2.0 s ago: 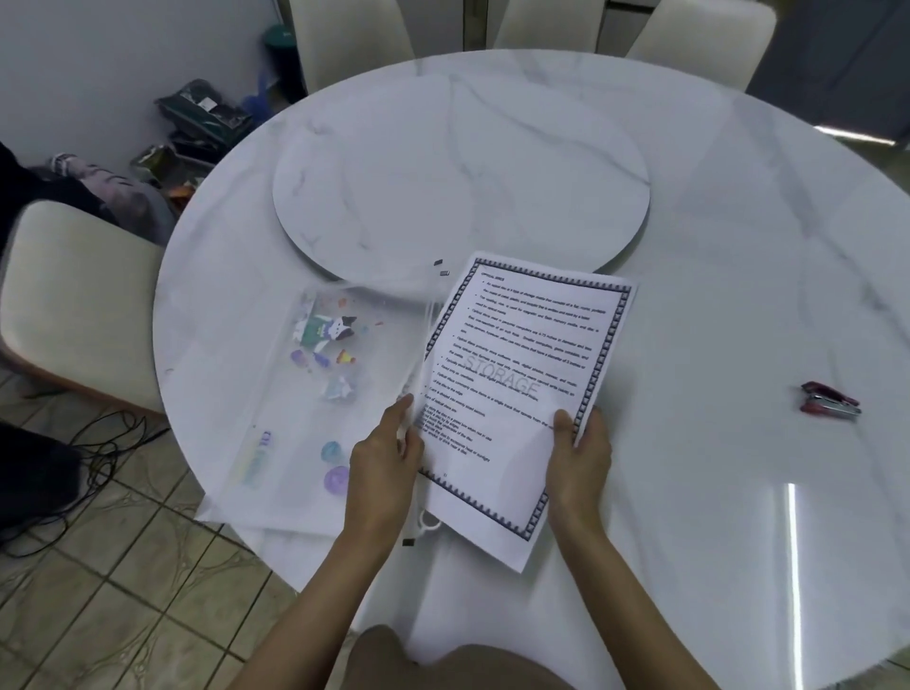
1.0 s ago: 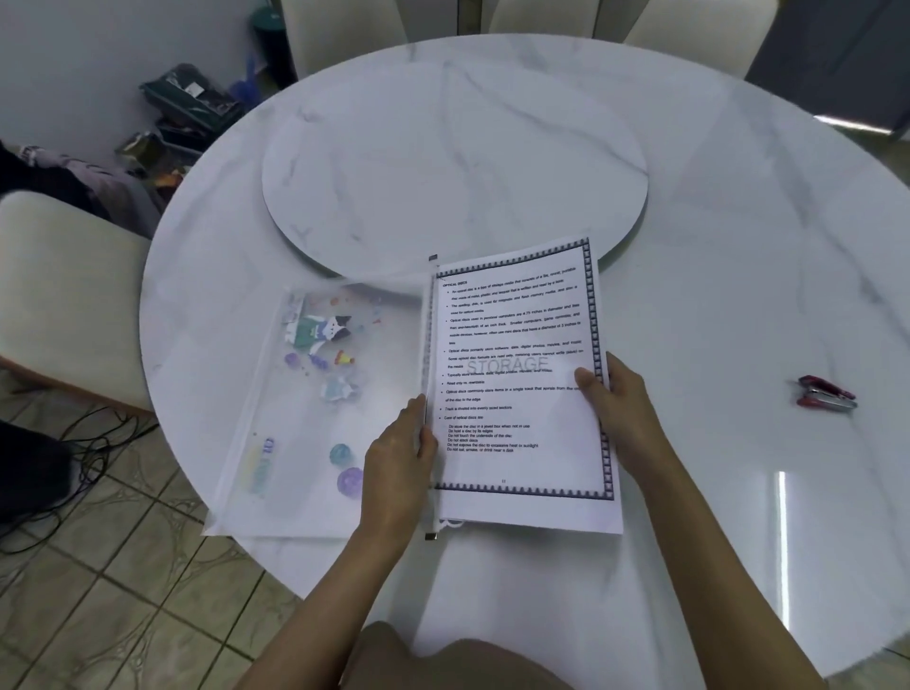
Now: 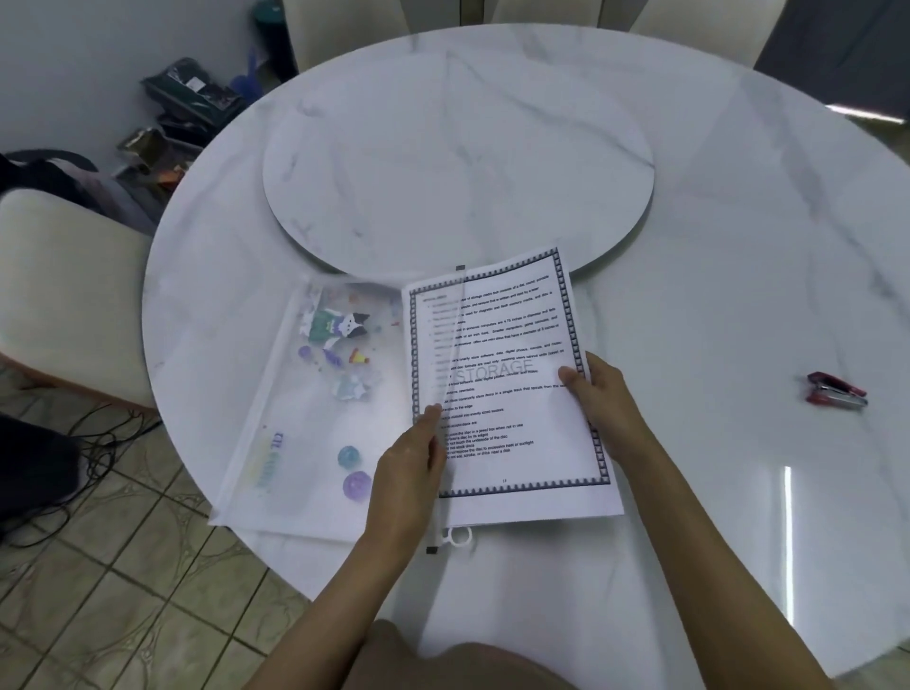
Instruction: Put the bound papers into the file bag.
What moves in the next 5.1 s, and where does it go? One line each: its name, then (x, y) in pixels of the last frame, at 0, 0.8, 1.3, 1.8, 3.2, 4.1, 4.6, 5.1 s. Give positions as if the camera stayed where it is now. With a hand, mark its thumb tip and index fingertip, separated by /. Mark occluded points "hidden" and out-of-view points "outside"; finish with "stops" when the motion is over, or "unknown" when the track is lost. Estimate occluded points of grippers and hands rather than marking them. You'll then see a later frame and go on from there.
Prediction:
bound printed papers: (500, 384) (459, 399) (427, 382) (343, 358) (331, 400) (328, 429) stops
clear zip file bag with cartoon print: (348, 407) (358, 410) (363, 386) (370, 366) (344, 402) (346, 417) (338, 433) (341, 428)
left hand: (434, 433)/(433, 393) (258, 390)/(239, 369) (260, 377)/(270, 367) (256, 361)/(267, 350) (240, 403)/(233, 389) (321, 439)/(319, 405) (431, 542)/(439, 514) (441, 522)/(442, 512)
right hand: (560, 364)/(549, 351) (521, 390)/(516, 371) (493, 373)/(485, 355) (420, 351)/(412, 334) (462, 507)/(455, 490) (448, 514)/(446, 521) (452, 519)/(449, 528) (457, 507)/(462, 521)

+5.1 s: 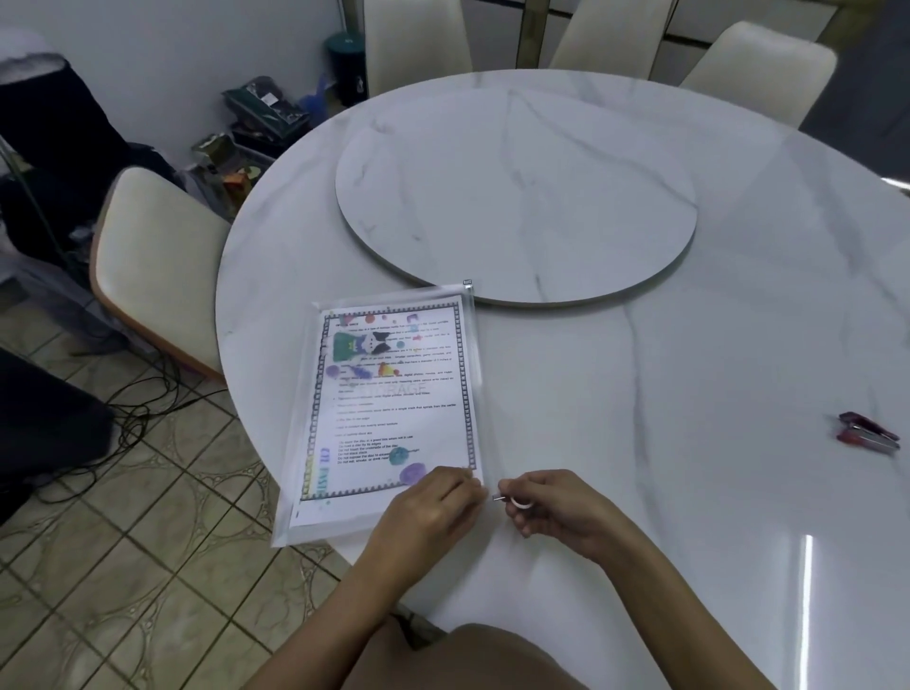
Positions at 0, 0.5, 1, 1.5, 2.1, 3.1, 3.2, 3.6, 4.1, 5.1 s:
bound printed papers: (390, 404) (381, 408) (365, 415) (348, 421) (339, 436) (464, 422) (474, 421) (541, 413) (648, 424) (689, 447)
clear zip file bag with cartoon print: (390, 407) (382, 411) (370, 418) (360, 423) (364, 438) (467, 426) (478, 425) (546, 419) (651, 429) (689, 451)
left hand: (481, 498)/(482, 488) (473, 492)/(475, 485) (453, 483)/(457, 480) (423, 501)/(426, 493) (405, 514)/(407, 500) (361, 447)/(339, 416) (355, 446)/(323, 418) (439, 431)/(431, 412) (552, 442)/(540, 423) (621, 492)/(578, 461)
right hand: (495, 488)/(499, 502) (482, 438)/(486, 447) (470, 388)/(477, 397) (467, 351)/(474, 355) (477, 336)/(483, 341) (550, 392)/(531, 378) (562, 392)/(544, 376) (635, 392)/(619, 386) (730, 404)/(723, 393) (775, 429)/(763, 405)

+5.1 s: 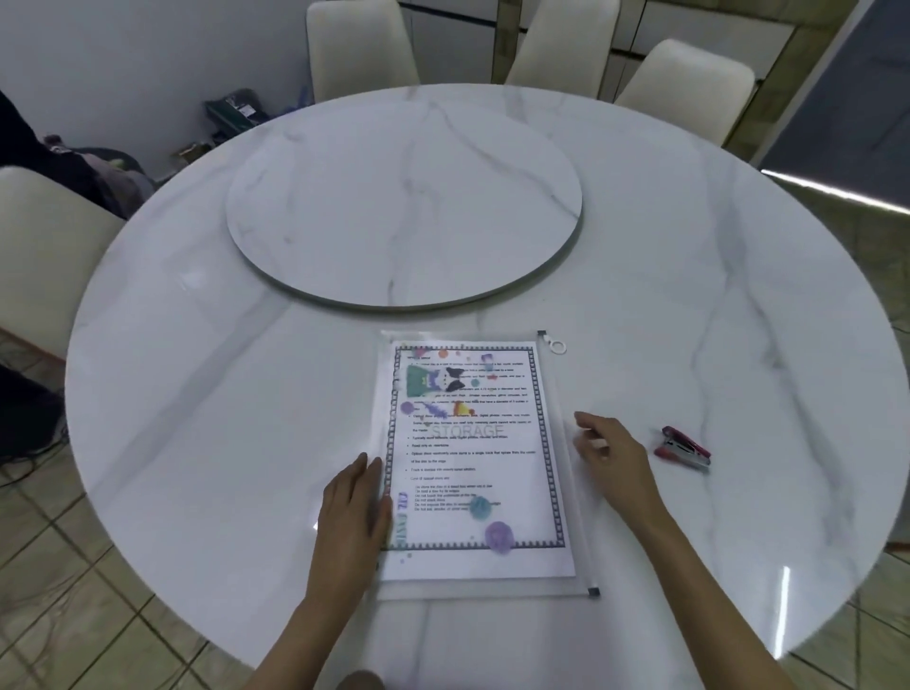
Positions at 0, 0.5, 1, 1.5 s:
small red stapler: (682, 450) (676, 452) (522, 471) (483, 482)
right hand: (579, 439)/(577, 415) (664, 464)/(670, 436) (512, 480)/(508, 449) (483, 469)/(480, 442)

